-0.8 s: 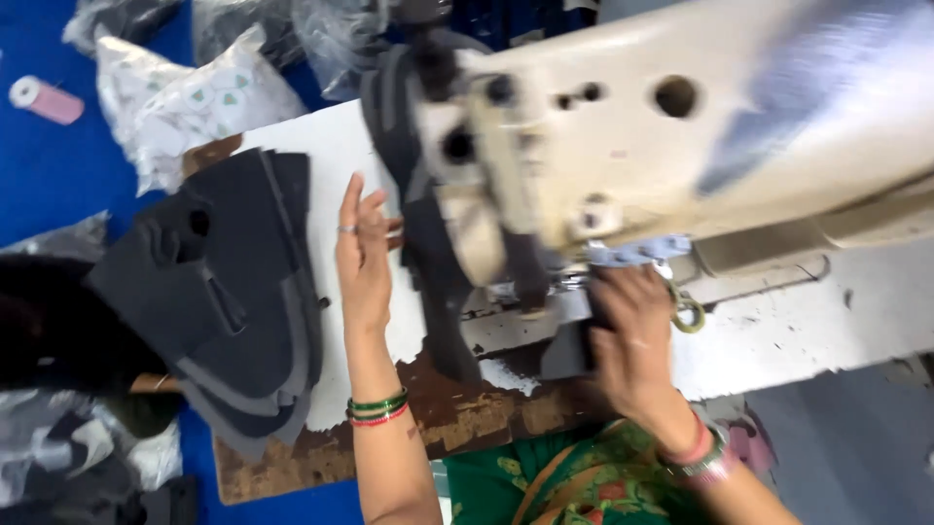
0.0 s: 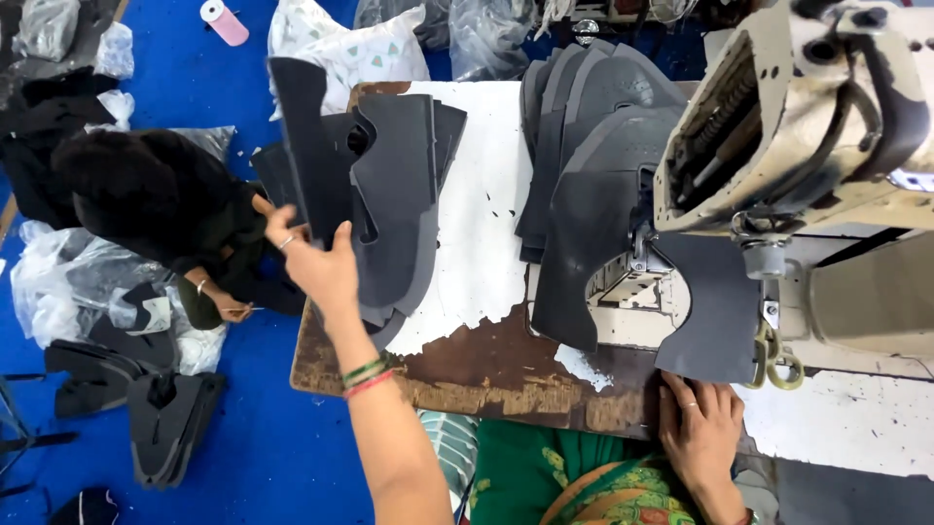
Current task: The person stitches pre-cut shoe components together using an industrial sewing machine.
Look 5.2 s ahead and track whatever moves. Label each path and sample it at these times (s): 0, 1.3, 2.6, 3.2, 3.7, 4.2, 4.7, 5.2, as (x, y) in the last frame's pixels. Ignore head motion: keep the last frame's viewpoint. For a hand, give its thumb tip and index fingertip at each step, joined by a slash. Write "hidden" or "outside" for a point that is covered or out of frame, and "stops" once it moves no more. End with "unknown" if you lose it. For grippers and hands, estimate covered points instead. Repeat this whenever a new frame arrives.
black shoe upper with grey edging: (321, 197) (768, 403) (688, 412) (687, 418) (695, 421) (717, 410) (727, 421) (754, 436)
left hand: (346, 223)/(297, 222) (661, 401)/(661, 382) (517, 378)/(553, 348) (542, 369)/(549, 343) (596, 395)/(593, 373) (619, 403)/(617, 380) (619, 417)/(616, 402) (656, 402)/(656, 384)
right hand: (668, 393)/(673, 374) (778, 469)/outside (787, 438)/(800, 381) (721, 470)/(800, 386) (704, 465)/(792, 388) (715, 444)/(788, 380) (718, 437)/(780, 379) (770, 444)/(765, 423)

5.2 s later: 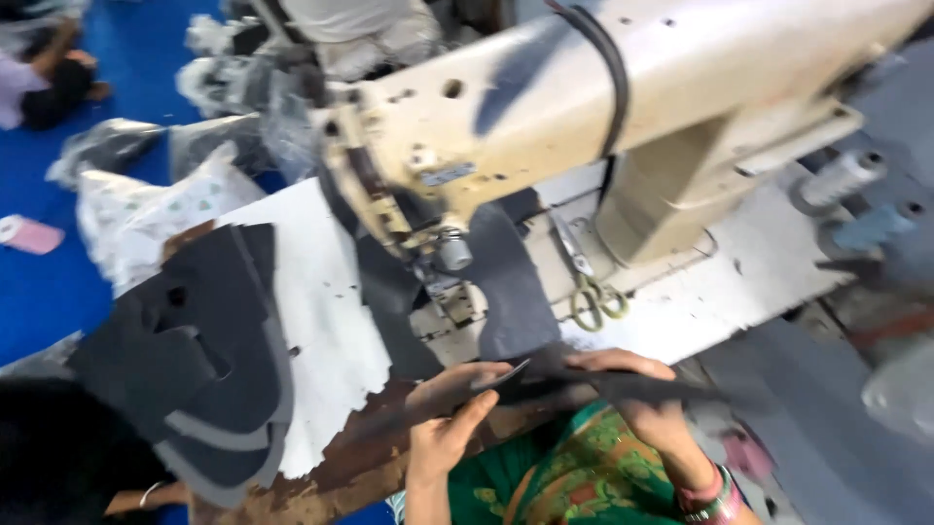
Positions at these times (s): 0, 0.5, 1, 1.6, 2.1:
black shoe upper with grey edging: (540, 384) (570, 408) (560, 410) (500, 359) (463, 366)
left hand: (492, 393)/(486, 379) (524, 462)/(534, 446) (486, 430)/(490, 407) (453, 358)/(445, 346) (422, 338)/(405, 329)
right hand: (600, 383)/(589, 370) (622, 380)/(592, 377) (600, 392)/(578, 373) (545, 334)/(572, 271) (520, 321)/(516, 306)

